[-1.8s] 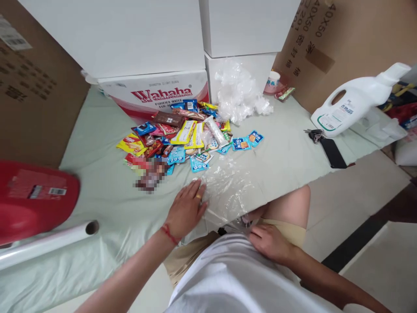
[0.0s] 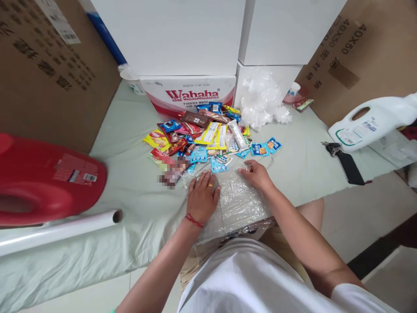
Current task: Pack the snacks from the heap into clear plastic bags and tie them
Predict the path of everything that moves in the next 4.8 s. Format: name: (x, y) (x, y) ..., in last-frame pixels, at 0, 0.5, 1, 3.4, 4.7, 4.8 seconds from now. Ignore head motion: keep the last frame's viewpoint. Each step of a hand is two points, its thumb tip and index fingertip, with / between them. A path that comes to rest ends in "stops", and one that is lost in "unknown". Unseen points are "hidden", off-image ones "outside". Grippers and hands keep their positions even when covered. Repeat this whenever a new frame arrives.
clear plastic wrap sheet: (236, 200) (246, 196) (240, 200) (239, 201) (234, 200) (234, 199)
bunch of red snack sticks: hidden hidden (189, 127) (186, 117) (226, 203) (227, 201)
left hand: (217, 187)/(215, 175) (225, 182)/(224, 170) (225, 183)/(224, 170) (225, 184)/(225, 171) (213, 173)/(219, 169) (213, 176)/(219, 169)
right hand: (239, 169)/(244, 165) (261, 155)/(261, 157) (238, 143)/(231, 126) (202, 134)/(199, 124) (225, 196)/(227, 193) (224, 191)/(224, 187)

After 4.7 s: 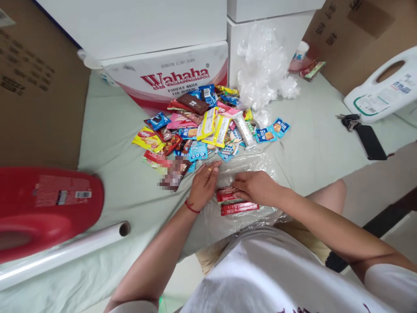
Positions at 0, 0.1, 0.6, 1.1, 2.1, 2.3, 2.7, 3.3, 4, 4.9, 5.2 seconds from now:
bunch of red snack sticks: (237, 202) (238, 201) (234, 200) (240, 192) (238, 193) (237, 191) (244, 193) stops
dark red snack packet: (172, 144) (172, 144) (172, 144) (172, 144) (172, 144) (172, 144) (167, 147) (241, 175) hidden (242, 188) (242, 188)
long red snack stick: (157, 158) (157, 158) (157, 158) (157, 158) (157, 158) (157, 158) (157, 158) (157, 158) (157, 170) (241, 178) (238, 183)
left hand: (218, 170)/(223, 163) (218, 172)/(224, 163) (213, 175)/(224, 163) (215, 174)/(224, 163) (220, 174)/(225, 164) (217, 175)/(225, 164) (217, 176)/(224, 172) (215, 177)/(227, 166) (221, 176)/(224, 168) (214, 177)/(225, 165) (210, 172)/(218, 163)
right hand: (234, 193)/(236, 188) (233, 188)/(232, 183) (228, 218)/(218, 197) (225, 215)/(218, 206) (241, 204)/(236, 185) (238, 200)/(233, 181) (175, 145)/(172, 146) (245, 179)/(238, 170) (181, 166)/(181, 167) (246, 182)/(243, 180) (243, 187)/(238, 181)

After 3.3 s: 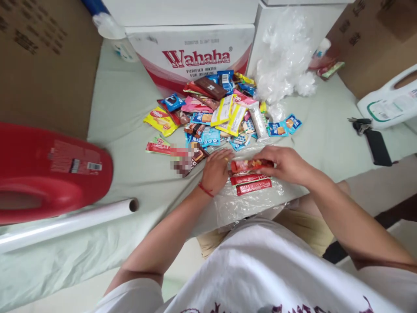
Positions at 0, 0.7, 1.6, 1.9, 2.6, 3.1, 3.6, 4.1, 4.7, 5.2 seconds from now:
clear plastic wrap sheet: (251, 190) (252, 188) (253, 185) (254, 183) (254, 182) (259, 188) (263, 187) (260, 184) (252, 183) (246, 181)
dark red snack packet: (251, 165) hidden (253, 177) (253, 177) (253, 177) hidden hidden hidden hidden hidden
long red snack stick: (167, 150) (169, 150) (252, 168) (247, 172) (251, 171) (251, 171) (251, 171) (251, 171) (240, 174) (239, 174)
left hand: (224, 165)/(237, 156) (229, 165)/(233, 157) (223, 165)/(235, 154) (221, 159)/(229, 152) (219, 154)/(215, 145) (219, 182)/(222, 185) (216, 193)/(237, 188) (216, 197)/(234, 196) (228, 199)/(227, 197) (204, 182)/(204, 184)
right hand: (257, 168)/(250, 160) (196, 149)/(194, 150) (257, 172)/(254, 170) (254, 176)/(248, 170) (257, 147)/(253, 147) (274, 179)/(266, 178) (266, 225)/(261, 205) (252, 222)/(248, 221) (244, 171)/(243, 173) (242, 168)/(242, 171)

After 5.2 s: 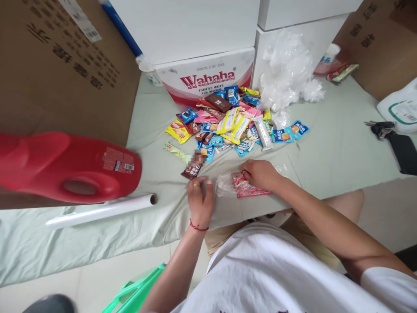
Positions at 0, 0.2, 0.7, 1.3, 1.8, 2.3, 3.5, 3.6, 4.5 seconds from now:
clear plastic wrap sheet: (248, 184) (251, 184) (264, 180) (275, 181) (273, 182) (273, 187) (263, 190) (265, 182) (263, 183)
bunch of red snack sticks: (250, 190) (252, 190) (262, 180) (262, 186) (264, 186) (264, 193) (259, 200) (258, 200) (262, 185)
long red snack stick: (242, 178) (243, 179) (262, 172) (260, 173) (262, 173) (263, 178) hidden hidden hidden
left hand: (209, 183)/(209, 185) (223, 182)/(219, 178) (223, 179)/(222, 184) (250, 180)/(249, 175) (251, 182)/(253, 171) (256, 181)/(252, 187) (258, 183)/(257, 188) (259, 183)/(257, 189) (267, 213)/(272, 189)
right hand: (245, 172)/(245, 175) (247, 171)/(242, 172) (239, 194)/(229, 187) (288, 175)/(281, 165) (281, 178)/(279, 179) (284, 173)/(281, 170) (265, 181)/(261, 182) (263, 187)/(258, 183) (270, 216)/(258, 200)

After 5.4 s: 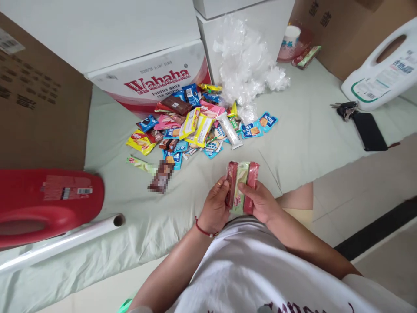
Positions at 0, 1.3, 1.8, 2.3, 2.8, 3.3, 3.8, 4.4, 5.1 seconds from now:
clear plastic wrap sheet: (242, 187) hidden (311, 57) (313, 60) stops
bunch of red snack sticks: (248, 189) hidden (312, 58) (315, 62) stops
crumpled clear plastic wrap: (248, 113) (248, 113) (248, 113) (247, 115) (232, 165) (227, 165) (222, 169) (225, 173) (224, 169)

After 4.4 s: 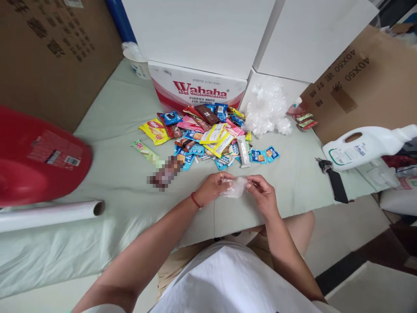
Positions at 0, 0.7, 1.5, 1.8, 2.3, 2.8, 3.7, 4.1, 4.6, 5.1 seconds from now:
crumpled clear plastic wrap: (235, 187) (233, 184) (239, 181) (236, 183) (240, 179) (246, 186) (232, 197) (234, 201) (241, 208) (246, 209)
left hand: (235, 182)/(233, 177) (232, 180)/(230, 174) (231, 174)/(224, 178) (226, 170)/(222, 174) (230, 179)/(227, 173) (235, 192)/(236, 181) (218, 224)/(219, 222) (217, 196)/(214, 202) (226, 202)/(222, 201) (223, 210)/(219, 199)
right hand: (248, 185)/(247, 179) (243, 181)/(242, 180) (255, 192)/(251, 192) (255, 210)/(247, 212) (239, 193)/(236, 195) (266, 186)/(266, 189) (270, 176)/(262, 178) (274, 198)/(273, 197) (256, 198)/(251, 195) (234, 201)/(228, 202)

